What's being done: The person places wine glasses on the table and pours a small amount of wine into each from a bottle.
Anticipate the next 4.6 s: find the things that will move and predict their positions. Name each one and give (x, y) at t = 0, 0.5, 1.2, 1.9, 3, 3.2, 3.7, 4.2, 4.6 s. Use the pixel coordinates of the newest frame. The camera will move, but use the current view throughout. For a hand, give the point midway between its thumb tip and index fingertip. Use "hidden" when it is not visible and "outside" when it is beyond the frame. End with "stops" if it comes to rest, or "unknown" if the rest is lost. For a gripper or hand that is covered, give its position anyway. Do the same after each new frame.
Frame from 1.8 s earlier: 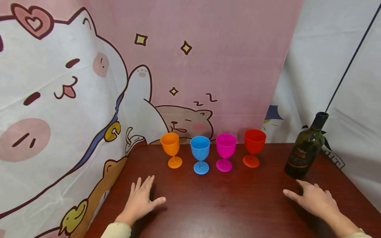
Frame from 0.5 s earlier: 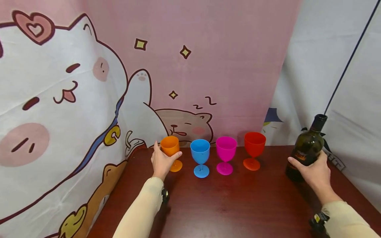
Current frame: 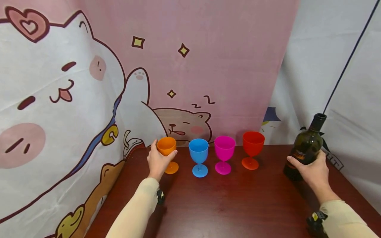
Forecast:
orange plastic wine glass: (167, 151) (170, 164) (199, 176) (212, 176) stops
dark green wine bottle: (305, 148) (305, 147) (305, 148) (300, 147) (264, 154) (264, 156) (268, 154) (267, 155) (260, 156)
left hand: (169, 145) (172, 158) (203, 170) (216, 169) stops
right hand: (309, 153) (308, 152) (308, 152) (302, 151) (273, 155) (270, 156) stops

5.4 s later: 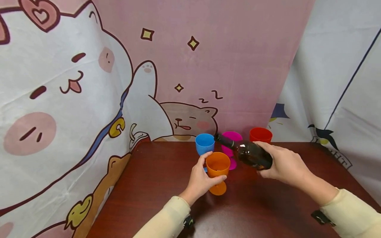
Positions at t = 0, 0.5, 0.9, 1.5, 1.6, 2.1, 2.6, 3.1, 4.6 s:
orange plastic wine glass: (218, 171) (217, 171) (217, 171) (217, 171) (217, 171) (218, 171) (217, 171) (218, 171) (178, 150)
dark green wine bottle: (252, 155) (286, 135) (314, 145) (314, 153) (314, 153) (313, 154) stops
left hand: (223, 164) (223, 164) (223, 164) (222, 164) (222, 164) (222, 165) (222, 165) (222, 165) (181, 144)
right hand: (261, 158) (281, 145) (308, 151) (311, 157) (311, 158) (310, 160) (311, 162) (312, 161) (314, 163)

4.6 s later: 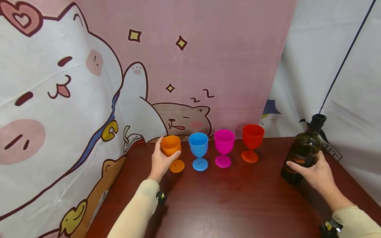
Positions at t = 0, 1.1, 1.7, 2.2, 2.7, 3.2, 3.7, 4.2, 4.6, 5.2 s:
blue plastic wine glass: (199, 149) (199, 149) (199, 146) (204, 152) (218, 163) stops
dark green wine bottle: (304, 150) (303, 150) (303, 149) (304, 150) (303, 149) (280, 146) (273, 140) (270, 139) (269, 138) (263, 145)
left hand: (174, 144) (198, 148) (202, 140) (208, 146) (221, 156) (221, 156) unknown
right hand: (305, 155) (304, 155) (304, 156) (303, 156) (305, 152) (286, 148) (273, 142) (267, 139) (268, 138) (262, 147)

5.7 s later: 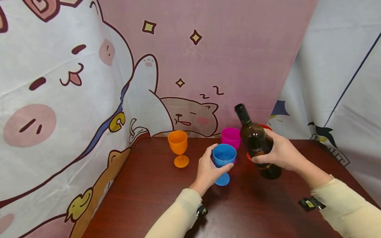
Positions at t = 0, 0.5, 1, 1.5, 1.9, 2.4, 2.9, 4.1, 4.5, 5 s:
blue plastic wine glass: (224, 161) (224, 161) (224, 161) (224, 160) (223, 160) (207, 148) (204, 142) stops
magenta plastic wine glass: (231, 139) (231, 139) (231, 139) (231, 139) (231, 139) (231, 139) (231, 139) (235, 140) (240, 150) (243, 166)
dark green wine bottle: (258, 143) (309, 141) (327, 155) stops
right hand: (259, 146) (307, 146) (327, 157) (329, 159) (328, 159) (328, 159) (329, 159) (329, 159) (335, 147) (333, 146)

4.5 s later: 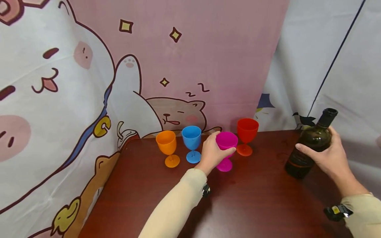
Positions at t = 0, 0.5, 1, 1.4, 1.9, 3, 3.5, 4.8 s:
magenta plastic wine glass: (227, 145) (230, 162) (230, 162) (230, 162) (230, 161) (229, 162) (229, 163) (229, 157)
dark green wine bottle: (311, 144) (310, 143) (298, 134) (291, 132) (287, 131) (277, 145) (266, 135) (307, 151)
left hand: (232, 140) (236, 155) (237, 155) (236, 155) (236, 154) (236, 155) (236, 155) (234, 150)
right hand: (316, 135) (315, 135) (295, 132) (278, 134) (270, 140) (263, 149) (263, 131) (311, 143)

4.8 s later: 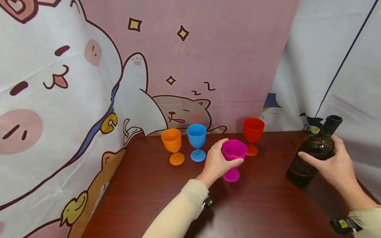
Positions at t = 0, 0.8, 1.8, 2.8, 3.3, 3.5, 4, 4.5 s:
magenta plastic wine glass: (234, 155) (227, 133) (222, 135) stops
red plastic wine glass: (253, 134) (253, 134) (258, 134) (219, 158) (216, 158) stops
dark green wine bottle: (314, 152) (313, 153) (313, 153) (313, 153) (298, 145) (284, 139) (273, 132) (270, 130)
left hand: (239, 149) (231, 127) (261, 123) (222, 151) stops
right hand: (318, 143) (318, 144) (318, 144) (319, 144) (298, 142) (283, 138) (260, 136) (255, 135)

